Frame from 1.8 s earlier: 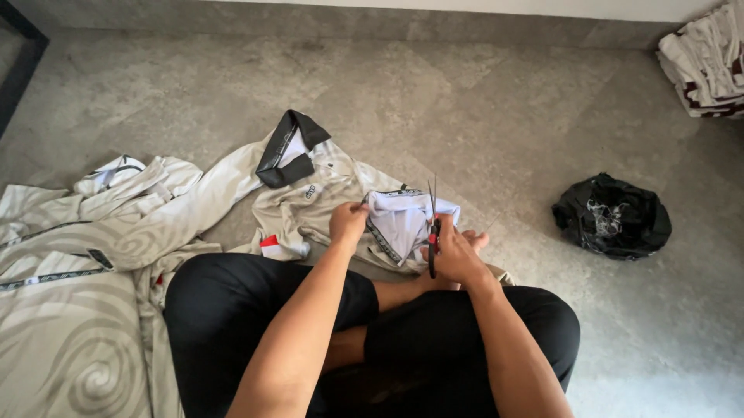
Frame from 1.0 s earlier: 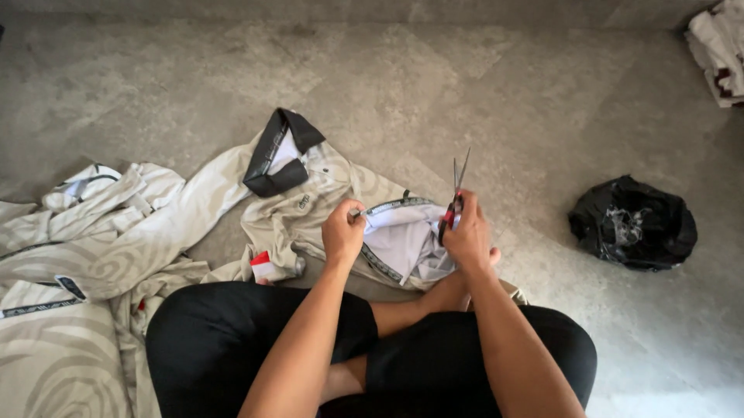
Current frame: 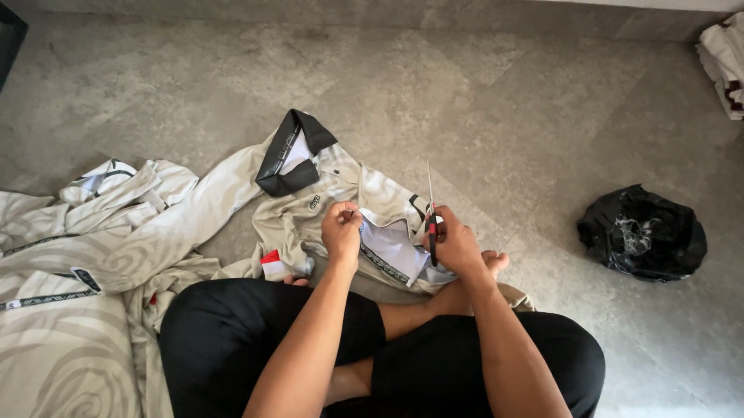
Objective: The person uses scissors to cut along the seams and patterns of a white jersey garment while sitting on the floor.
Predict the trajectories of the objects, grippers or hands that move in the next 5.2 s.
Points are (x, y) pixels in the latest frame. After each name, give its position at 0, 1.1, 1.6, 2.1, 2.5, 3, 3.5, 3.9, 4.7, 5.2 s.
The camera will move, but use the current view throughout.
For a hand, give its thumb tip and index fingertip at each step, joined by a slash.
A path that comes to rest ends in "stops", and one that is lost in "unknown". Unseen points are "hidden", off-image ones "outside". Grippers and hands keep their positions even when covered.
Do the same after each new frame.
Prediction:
red and black scissors: (432, 218) (431, 222) (427, 246) (434, 223) (436, 218) (441, 214) (462, 205) (472, 206) (457, 222) (430, 225)
left hand: (358, 215)/(357, 210) (350, 213)/(338, 209) (339, 202)/(325, 203) (357, 200)/(345, 192) (402, 231)/(410, 221) (406, 238)/(414, 221) (396, 254)/(393, 239) (398, 248)/(397, 238) (412, 265)/(406, 247) (417, 271)/(419, 256)
right hand: (425, 238)/(429, 218) (430, 241)/(431, 220) (423, 265)/(424, 236) (414, 248)/(424, 224) (407, 233)/(428, 216) (418, 232)/(433, 215) (438, 222)/(452, 204) (443, 214)/(461, 205) (431, 221)/(461, 214) (428, 232)/(438, 215)

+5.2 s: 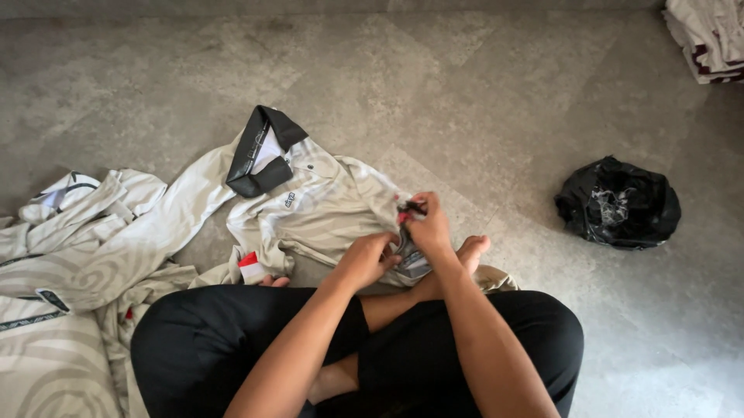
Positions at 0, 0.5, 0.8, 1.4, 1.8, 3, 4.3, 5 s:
red and black scissors: (408, 211) (452, 191) (449, 192) (451, 190) (473, 188) (449, 186) (436, 187) (451, 180)
left hand: (397, 259)/(398, 244) (394, 263)/(390, 242) (386, 266)/(387, 245) (391, 240)/(381, 227) (390, 257)/(386, 240) (372, 238)/(374, 236) (374, 227)/(362, 219) (366, 222)/(369, 219)
right hand: (407, 219)/(415, 201) (442, 193)/(461, 191) (440, 197)/(462, 193) (442, 188)/(447, 193) (467, 183)/(463, 191) (440, 192)/(455, 192) (434, 183)/(439, 188) (445, 178)/(453, 179)

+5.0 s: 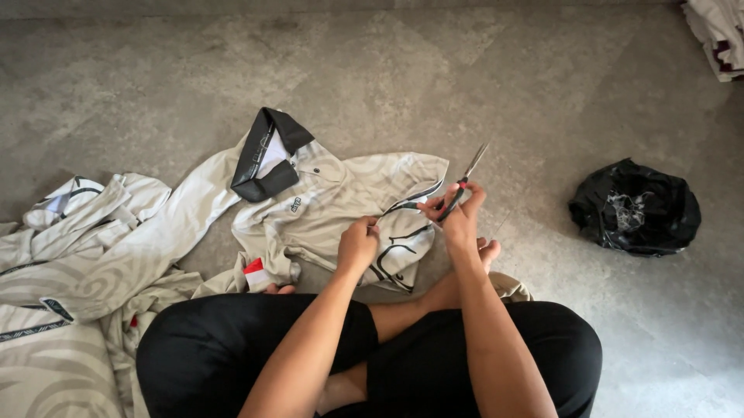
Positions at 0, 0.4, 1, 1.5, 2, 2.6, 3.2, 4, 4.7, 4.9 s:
red and black scissors: (463, 185) (429, 207) (474, 190) (429, 216) (438, 211) (522, 214) (446, 157) (385, 218) (345, 232) (344, 230)
white patterned jersey with black collar: (335, 207) (339, 208) (342, 207) (342, 209) (341, 213) (362, 210) (360, 209) (368, 211) (376, 207) (377, 206)
left hand: (375, 227)/(378, 223) (410, 257)/(413, 233) (380, 258)/(376, 243) (387, 240)/(381, 227) (375, 239)/(368, 226) (317, 229)/(318, 228) (292, 170)/(279, 166) (304, 203)/(300, 189) (308, 199)/(309, 195) (309, 201)/(310, 205)
right hand: (457, 183)/(465, 184) (404, 215)/(430, 197) (458, 199)/(472, 192) (416, 211)/(425, 192) (438, 218)/(443, 199) (529, 227)/(531, 207) (446, 167)/(455, 152) (370, 231)/(371, 212) (346, 249)/(345, 242) (345, 246)/(343, 241)

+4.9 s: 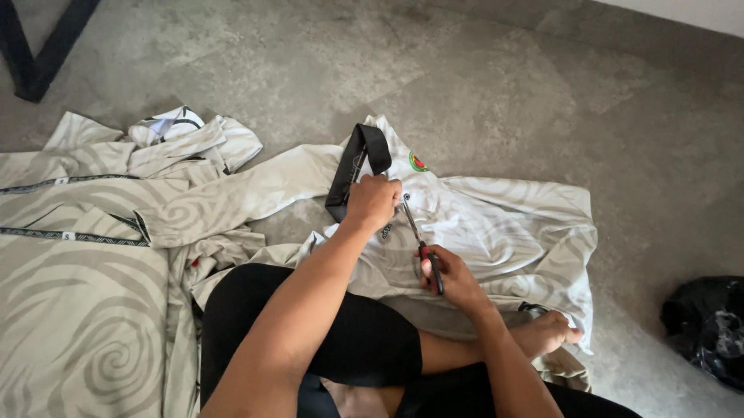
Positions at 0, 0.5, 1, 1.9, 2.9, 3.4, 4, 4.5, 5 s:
right hand: (418, 262)/(415, 255) (419, 261)/(415, 255) (418, 269)/(421, 254) (430, 261)/(434, 248) (428, 258)/(426, 247) (427, 250)/(425, 248) (430, 250)/(427, 253) stops

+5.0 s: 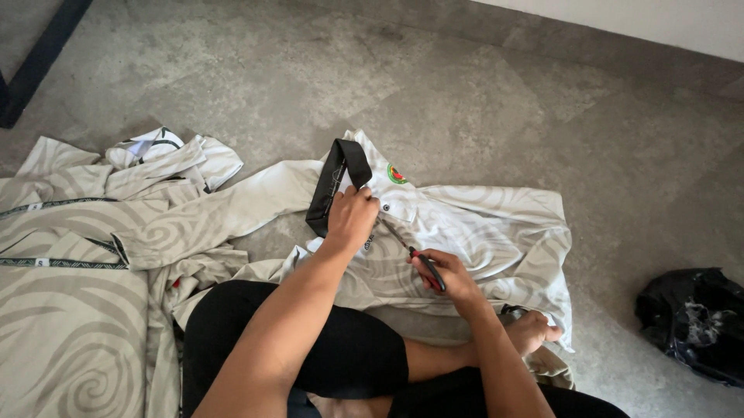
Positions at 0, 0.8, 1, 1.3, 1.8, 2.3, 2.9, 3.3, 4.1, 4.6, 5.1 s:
red and black scissors: (412, 251) (412, 250) (413, 249) (414, 250) (412, 250) (393, 244) (379, 245) (381, 242) (381, 242) (410, 240) (546, 269)
left hand: (375, 209)/(371, 210) (368, 210)/(368, 211) (366, 210)/(367, 211) (367, 208)/(369, 208) (364, 203)/(364, 206) (355, 192)/(356, 194) (352, 190)/(355, 193) (358, 191)/(359, 191) (362, 193)/(363, 191) (365, 185)/(363, 179) (413, 235)/(415, 229)
right hand: (413, 259)/(409, 263) (411, 259)/(407, 262) (413, 258)/(409, 262) (414, 258)/(410, 262) (412, 262)/(408, 260) (395, 265)/(404, 248) (382, 270)/(392, 245) (386, 266)/(395, 245) (390, 262)/(395, 245) (409, 260)/(421, 244) (543, 266)/(531, 262)

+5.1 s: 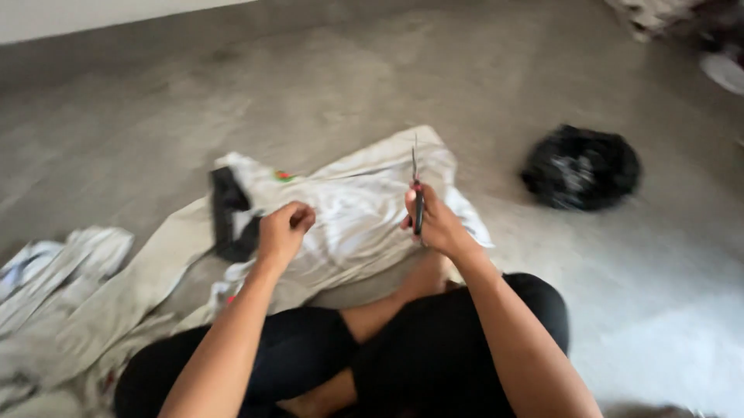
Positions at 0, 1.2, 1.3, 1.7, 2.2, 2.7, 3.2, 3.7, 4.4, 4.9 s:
red and black scissors: (416, 192) (611, 212) (606, 209) (557, 177) (357, 208) (337, 261) (336, 263) (328, 261) (318, 252) (299, 250)
left hand: (312, 220)/(311, 215) (586, 167)/(605, 159) (588, 167)/(602, 159) (512, 182)/(521, 172) (273, 237)/(273, 225) (240, 230)/(245, 222) (252, 226)/(245, 225) (256, 218)/(255, 214) (263, 210)/(264, 213) (263, 209)/(265, 209)
right hand: (406, 191)/(408, 193) (632, 220)/(599, 202) (627, 216)/(596, 199) (541, 169)/(540, 174) (354, 230)/(357, 206) (352, 275)/(334, 254) (356, 278)/(339, 260) (346, 275)/(331, 256) (335, 270)/(323, 250) (312, 269)/(310, 248)

